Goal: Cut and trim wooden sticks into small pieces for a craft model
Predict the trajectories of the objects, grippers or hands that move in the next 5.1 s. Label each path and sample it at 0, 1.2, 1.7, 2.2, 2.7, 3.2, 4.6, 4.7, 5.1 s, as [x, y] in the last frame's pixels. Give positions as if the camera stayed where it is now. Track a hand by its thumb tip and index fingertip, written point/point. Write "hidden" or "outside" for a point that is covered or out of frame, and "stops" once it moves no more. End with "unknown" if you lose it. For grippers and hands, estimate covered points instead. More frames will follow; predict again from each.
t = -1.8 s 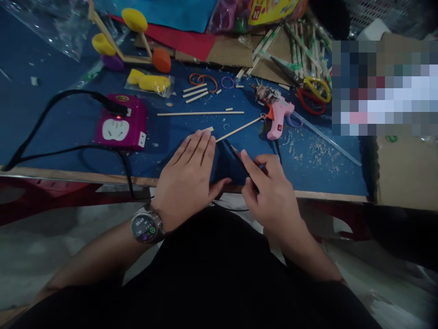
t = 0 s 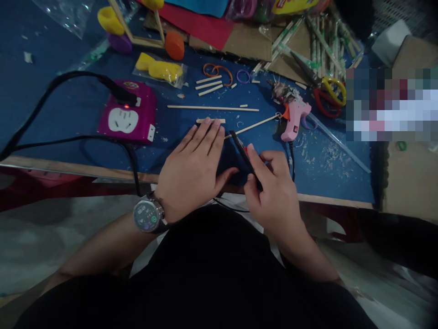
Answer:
thin round wooden stick: [241, 131] [244, 134] [240, 137] [243, 135] [266, 87] [281, 90] [267, 124] stops
red and black utility knife: [249, 161] [247, 161] [262, 166] [254, 162] [262, 153] stops
left hand: [234, 166]/[225, 128] [234, 166]/[227, 127] [219, 154]/[221, 127] [222, 142]/[220, 143] [219, 103]/[216, 105] [277, 67]/[278, 80] [257, 126]/[256, 135] stops
right hand: [253, 177]/[245, 144] [252, 177]/[243, 146] [272, 182]/[263, 155] [271, 174]/[257, 154] [297, 142]/[291, 116] [294, 96]/[283, 86] [278, 128]/[272, 117] [275, 129]/[273, 117] [275, 131]/[271, 122]

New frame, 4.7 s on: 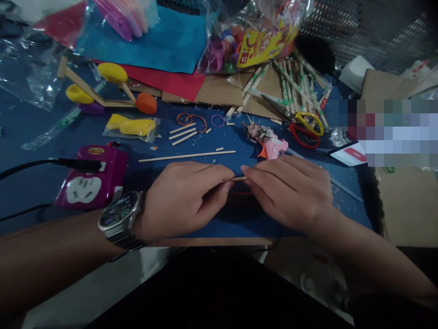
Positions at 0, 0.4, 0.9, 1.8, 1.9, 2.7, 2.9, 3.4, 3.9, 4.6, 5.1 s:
thin round wooden stick: [239, 178] [238, 180] [239, 180] [241, 187] [242, 187] [242, 192] [243, 193] [243, 195] [243, 196] [243, 176] [213, 175]
left hand: [228, 183]/[230, 187] [228, 185]/[229, 190] [230, 184]/[229, 190] [232, 187]/[230, 200] [232, 187]/[229, 202] [233, 193]/[231, 206] [234, 194]/[232, 209] [236, 198]/[231, 209] [236, 200]/[233, 210] [239, 183]/[228, 191] [175, 194]/[185, 197]
right hand: [248, 181]/[244, 171] [249, 183]/[243, 175] [248, 181]/[243, 177] [259, 185]/[243, 184] [260, 185]/[243, 184] [258, 190]/[244, 190] [256, 191]/[245, 190] [257, 194]/[246, 194] [257, 197]/[244, 197] [249, 178]/[246, 175] [240, 213]/[232, 198]

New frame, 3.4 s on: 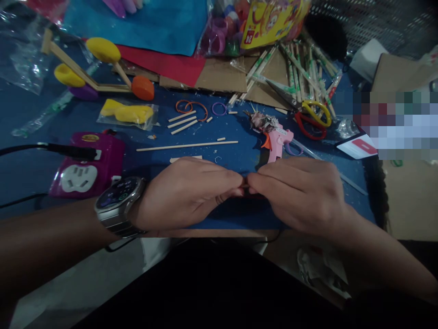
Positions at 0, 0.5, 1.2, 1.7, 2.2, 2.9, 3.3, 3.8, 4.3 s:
thin round wooden stick: [246, 186] [246, 187] [246, 166] [214, 164] [204, 170] [215, 177] stops
red and black utility knife: [247, 192] [247, 192] [247, 192] [238, 194] [243, 192] [252, 211] [233, 208] [227, 210] [225, 212]
left hand: [238, 188]/[233, 200] [238, 191]/[235, 201] [242, 173]/[230, 182] [175, 183]/[185, 187] [178, 185]/[188, 184] [193, 191]/[204, 179] [198, 194]/[202, 194] [206, 213]/[207, 185] [214, 220]/[205, 185]
right hand: [261, 184]/[249, 185] [261, 187]/[246, 188] [253, 167]/[249, 165] [242, 204]/[234, 189] [253, 199]/[237, 178] [253, 219]/[238, 191] [240, 214]/[221, 187] [233, 217]/[215, 189] [232, 220]/[216, 189]

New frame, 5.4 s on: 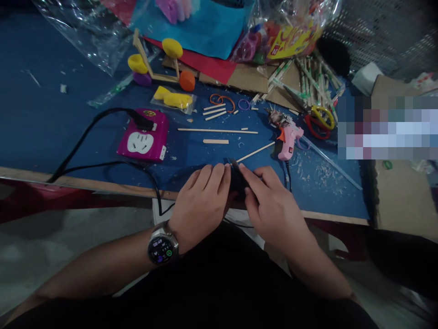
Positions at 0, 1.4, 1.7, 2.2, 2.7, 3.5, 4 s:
red and black utility knife: [245, 186] [242, 186] [237, 180] [238, 184] [241, 187] [240, 183] [239, 181]

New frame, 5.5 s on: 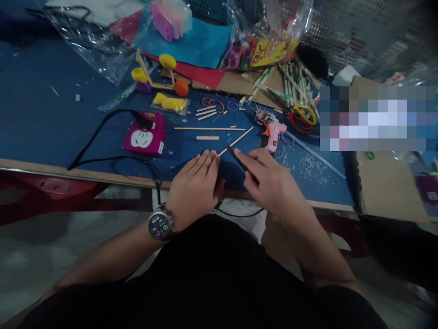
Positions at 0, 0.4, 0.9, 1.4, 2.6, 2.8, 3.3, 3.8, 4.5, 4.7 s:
thin round wooden stick: [229, 147] [226, 149] [229, 136] [253, 128] [251, 146] [252, 148] stops
left hand: [221, 179]/[221, 156] [216, 159]/[214, 154] [217, 141]/[212, 141] [252, 127]/[241, 129] [245, 148]/[238, 157] [247, 147]/[235, 158] [249, 148]/[235, 159] stops
right hand: [248, 170]/[234, 150] [257, 173]/[237, 164] [244, 143]/[232, 127] [261, 128]/[257, 130] [257, 145]/[255, 151] [256, 145]/[257, 154] [257, 147]/[256, 155] stops

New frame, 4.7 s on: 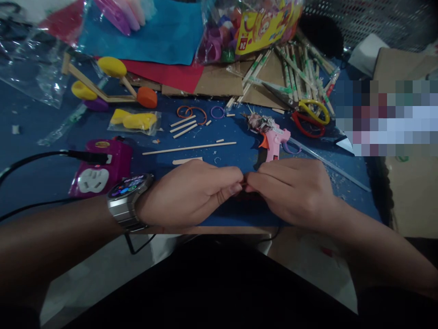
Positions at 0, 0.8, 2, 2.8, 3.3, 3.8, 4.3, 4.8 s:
right hand: [253, 184]/[248, 186] [252, 185]/[248, 188] [253, 187]/[251, 190] [251, 190]/[252, 195] [252, 184]/[252, 188] [260, 182]/[253, 188] [260, 181]/[254, 189] [260, 179]/[251, 183]

